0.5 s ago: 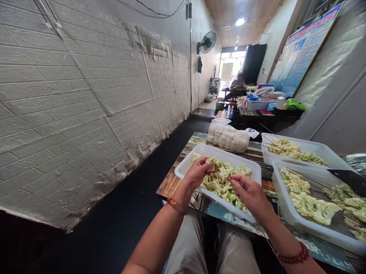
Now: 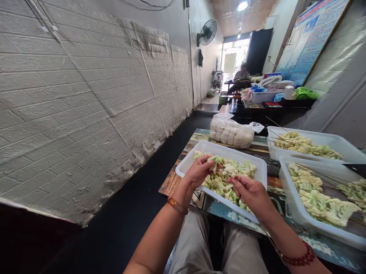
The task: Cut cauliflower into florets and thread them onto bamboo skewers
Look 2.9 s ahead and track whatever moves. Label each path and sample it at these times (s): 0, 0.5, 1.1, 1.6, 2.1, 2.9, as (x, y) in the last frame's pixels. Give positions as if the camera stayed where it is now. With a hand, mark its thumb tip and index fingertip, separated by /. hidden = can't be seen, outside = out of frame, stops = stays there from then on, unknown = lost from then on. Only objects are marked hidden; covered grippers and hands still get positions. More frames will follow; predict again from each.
cauliflower floret: (214, 160) (214, 160) (215, 162) (216, 162) (216, 166) (220, 166)
left hand: (217, 161)/(216, 162) (217, 161)/(218, 162) (219, 164)/(217, 167) (218, 164)/(219, 165) (216, 163)/(218, 168) (222, 168)/(220, 172)
right hand: (231, 180)/(228, 187) (230, 181)/(236, 195) (231, 181)/(235, 194) (230, 180)/(235, 193) (228, 181)/(234, 193) (228, 179)/(228, 188)

